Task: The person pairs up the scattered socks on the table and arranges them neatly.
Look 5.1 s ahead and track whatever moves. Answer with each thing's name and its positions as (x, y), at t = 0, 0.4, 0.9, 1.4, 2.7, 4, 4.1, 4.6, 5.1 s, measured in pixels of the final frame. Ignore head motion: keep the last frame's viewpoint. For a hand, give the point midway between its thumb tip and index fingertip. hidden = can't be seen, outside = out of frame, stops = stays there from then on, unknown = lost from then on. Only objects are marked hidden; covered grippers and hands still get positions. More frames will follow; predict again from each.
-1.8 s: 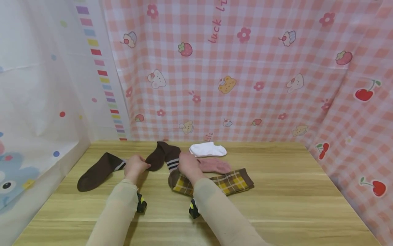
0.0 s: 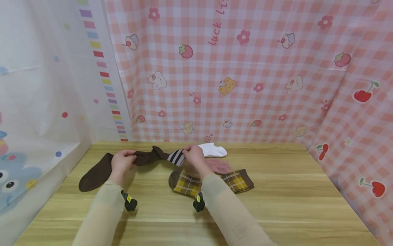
brown sock with gray stripes: (157, 154) (156, 153) (156, 149) (159, 142) (179, 135) (213, 183) (213, 187) (214, 201) (214, 209)
left hand: (138, 154) (137, 153) (134, 152) (131, 149) (144, 136) (173, 169) (174, 172) (175, 185) (174, 193)
right hand: (184, 150) (186, 148) (189, 144) (195, 139) (220, 136) (245, 162) (246, 165) (246, 179) (245, 189)

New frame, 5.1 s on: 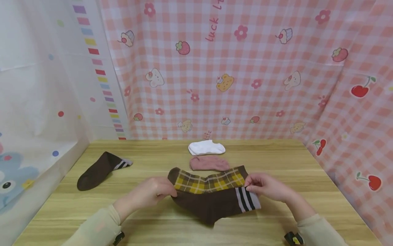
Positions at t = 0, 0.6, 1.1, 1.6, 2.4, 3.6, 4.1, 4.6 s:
brown sock with gray stripes: (212, 206) (214, 214) (213, 219) (212, 218) stops
left hand: (173, 190) (173, 195) (175, 198) (174, 198) (167, 205) (169, 208) (167, 194) (165, 186)
right hand: (243, 186) (245, 192) (243, 194) (242, 194) (244, 195) (246, 193) (240, 183) (236, 179)

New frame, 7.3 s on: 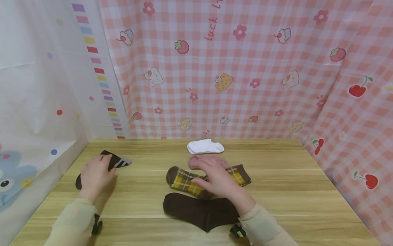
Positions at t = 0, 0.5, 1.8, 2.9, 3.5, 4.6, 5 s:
brown sock with gray stripes: (109, 157) (110, 159) (129, 150) (145, 144) (150, 153) (154, 187) (156, 193)
left hand: (116, 160) (115, 164) (121, 144) (136, 138) (142, 148) (145, 186) (146, 191)
right hand: (191, 171) (184, 173) (181, 166) (175, 156) (177, 155) (176, 158) (175, 159)

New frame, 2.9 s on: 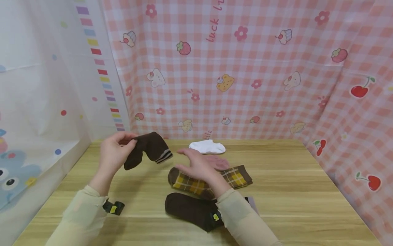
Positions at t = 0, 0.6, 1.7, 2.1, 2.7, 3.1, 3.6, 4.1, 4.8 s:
brown sock with gray stripes: (147, 143) (152, 153) (156, 187) (158, 193) (158, 194) (158, 194) (158, 194) (158, 193) (153, 195)
left hand: (138, 138) (144, 148) (147, 186) (148, 190) (143, 182) (140, 184) (139, 187) (139, 190) (132, 176)
right hand: (176, 156) (179, 155) (177, 158) (177, 159) (175, 161) (174, 162) (174, 164) (173, 165) (170, 160)

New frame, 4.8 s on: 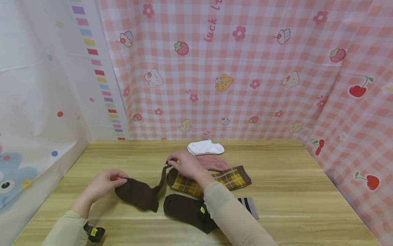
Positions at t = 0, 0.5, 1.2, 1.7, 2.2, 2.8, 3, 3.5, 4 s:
brown sock with gray stripes: (152, 196) (151, 183) (162, 171) (173, 167) (185, 169) (202, 188) (206, 198) (209, 211) (210, 216)
left hand: (130, 178) (123, 165) (127, 159) (137, 158) (147, 159) (165, 171) (169, 175) (174, 184) (176, 187)
right hand: (168, 160) (175, 151) (190, 144) (203, 142) (217, 147) (235, 165) (239, 173) (243, 186) (241, 192)

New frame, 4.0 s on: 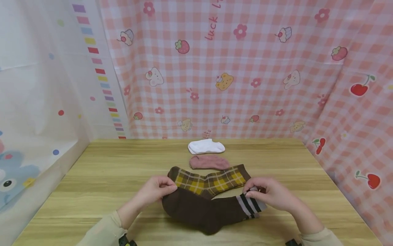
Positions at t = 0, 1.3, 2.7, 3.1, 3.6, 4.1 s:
left hand: (177, 186) (176, 190) (201, 225) (201, 231) (195, 234) (195, 232)
right hand: (242, 191) (241, 194) (225, 216) (220, 220) stops

